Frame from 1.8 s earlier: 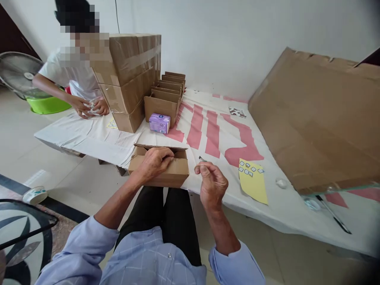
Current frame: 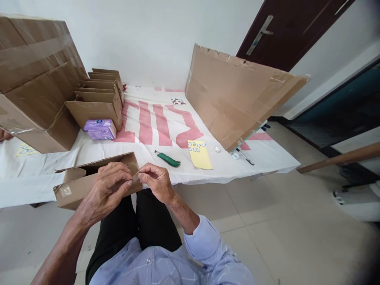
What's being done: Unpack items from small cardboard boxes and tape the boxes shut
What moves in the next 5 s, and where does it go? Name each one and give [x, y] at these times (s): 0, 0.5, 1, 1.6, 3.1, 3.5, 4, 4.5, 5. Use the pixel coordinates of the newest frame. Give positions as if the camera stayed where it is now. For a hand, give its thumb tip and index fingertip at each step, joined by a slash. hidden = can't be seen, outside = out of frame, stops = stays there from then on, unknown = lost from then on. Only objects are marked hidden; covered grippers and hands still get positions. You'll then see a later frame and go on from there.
small cardboard box: [97, 180] [97, 180] [97, 180] [105, 177] [93, 180] [88, 181] [87, 182] [93, 181] [95, 181]
left hand: [130, 180]/[132, 183] [130, 178]/[131, 181] [130, 182]/[135, 178] [95, 174]/[99, 176] [33, 191]/[35, 194] [34, 193]/[38, 194] [35, 194]/[40, 195] [74, 183]/[78, 185] [78, 181]/[83, 183]
right hand: [133, 174]/[138, 177] [137, 171]/[138, 179] [126, 180]/[129, 178] [128, 162]/[122, 158] [124, 164]/[122, 166] [122, 166]/[121, 168] [119, 174]/[118, 171] [123, 170]/[122, 165] [119, 161]/[121, 166]

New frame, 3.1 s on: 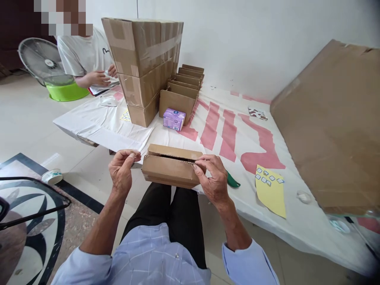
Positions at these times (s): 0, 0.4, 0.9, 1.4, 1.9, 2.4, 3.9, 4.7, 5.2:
small cardboard box: [171, 165] [171, 166] [171, 166] [175, 167] [175, 168] [164, 175] [174, 166] stops
left hand: [134, 153]/[133, 155] [133, 154]/[133, 155] [134, 155]/[134, 156] [159, 161]/[161, 165] [161, 161]/[164, 165] [194, 186]/[196, 189] [194, 165]/[194, 168] [191, 168]/[188, 172] [188, 181]/[188, 172]
right hand: [196, 164]/[193, 165] [195, 165]/[194, 167] [191, 171]/[191, 168] [193, 169]/[193, 163] [194, 159]/[193, 164] [184, 181]/[186, 179] [200, 164]/[197, 172] [196, 168]/[191, 170] [315, 200]/[304, 198]

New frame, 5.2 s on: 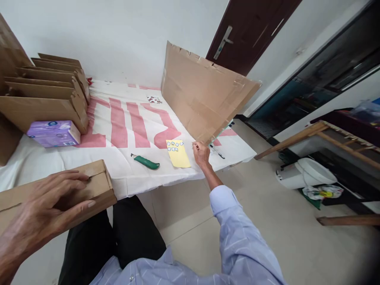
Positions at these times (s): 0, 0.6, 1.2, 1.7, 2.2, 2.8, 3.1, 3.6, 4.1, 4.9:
small cardboard box: [56, 202] [89, 184] [65, 190] [39, 203] [36, 207] [47, 193] [80, 173] [75, 174] stops
left hand: [91, 200]/[87, 190] [90, 196]/[88, 190] [92, 195]/[89, 190] [77, 201]/[76, 189] [9, 212]/[13, 202] [39, 223]/[33, 189] [68, 198]/[59, 173] [72, 195]/[66, 173] [73, 201]/[73, 181] [66, 199]/[32, 171]
right hand: [194, 144]/[190, 146] [197, 147]/[194, 148] [192, 145]/[192, 146] [192, 141]/[190, 141] [108, 166]/[105, 154] [80, 138]/[107, 146] [103, 131]/[111, 137] [89, 152]/[102, 159] [104, 175]/[111, 170] [107, 177]/[103, 169]

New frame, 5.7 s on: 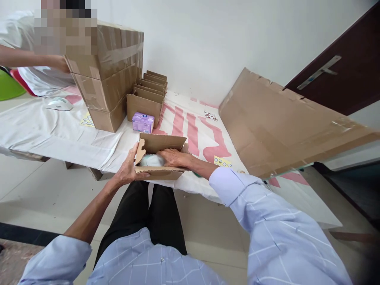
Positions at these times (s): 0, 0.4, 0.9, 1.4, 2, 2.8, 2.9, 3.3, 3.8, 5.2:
small cardboard box: [160, 158] [162, 159] [174, 153] [183, 147] stops
pink wet wipes pack: [153, 161] [161, 155] [202, 140] [166, 191] [131, 149] [123, 137] [124, 131] [125, 127] [126, 136] [133, 163]
left hand: [150, 176]/[137, 141] [151, 173]/[139, 140] [167, 162]/[157, 132] [156, 198]/[153, 171] [130, 158]/[119, 140] [112, 127]/[117, 131] [107, 117]/[116, 124] [101, 110]/[117, 121] [105, 122]/[117, 136] [126, 175]/[134, 152]
right hand: [162, 167]/[157, 159] [168, 161]/[166, 152] [212, 146]/[208, 131] [172, 189]/[171, 176] [150, 143]/[147, 136] [146, 136]/[143, 121] [149, 128]/[144, 114] [152, 124]/[145, 113] [150, 131]/[144, 121] [139, 171]/[137, 158]

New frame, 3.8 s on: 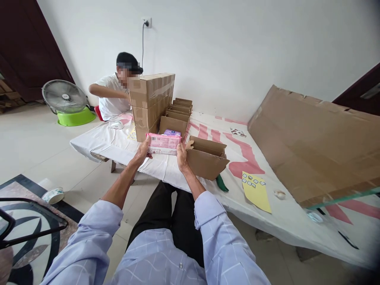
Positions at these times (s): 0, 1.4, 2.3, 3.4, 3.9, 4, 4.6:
small cardboard box: [207, 158] [207, 158] [207, 158] [206, 162] [191, 144] [190, 140] [202, 142]
pink wet wipes pack: [163, 143] [166, 162] [171, 162] [173, 152] [173, 152] [173, 152] [168, 163]
left hand: [150, 135]/[154, 146] [156, 179]/[163, 160] [157, 174]/[162, 162] [179, 167]/[189, 160] [169, 153]/[177, 146] [169, 151]/[176, 141] [165, 174]/[174, 161]
right hand: [178, 143]/[174, 136] [167, 175]/[166, 165] [214, 161]/[217, 151] [217, 176]/[210, 171] [206, 153]/[201, 155] [205, 150]/[200, 151] [211, 153]/[208, 153]

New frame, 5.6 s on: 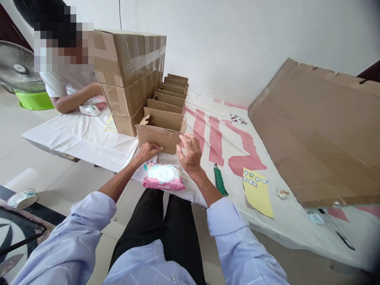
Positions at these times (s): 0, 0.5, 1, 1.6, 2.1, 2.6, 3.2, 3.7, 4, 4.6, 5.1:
small cardboard box: [161, 133] [159, 131] [160, 125] [163, 118] [165, 113] stops
pink wet wipes pack: [163, 177] [163, 177] [163, 177] [163, 177] [163, 177] [163, 177] [166, 168] [165, 134] [165, 133] [160, 132] [160, 132]
right hand: [179, 145]/[176, 135] [173, 156]/[173, 146] [177, 161]/[173, 158] [178, 161]/[174, 161] [178, 162]/[174, 161] [178, 160]/[174, 160] [183, 157]/[177, 159] [182, 159]/[178, 159] [177, 162]/[175, 161] [215, 182]/[217, 176] [218, 182]/[219, 175]

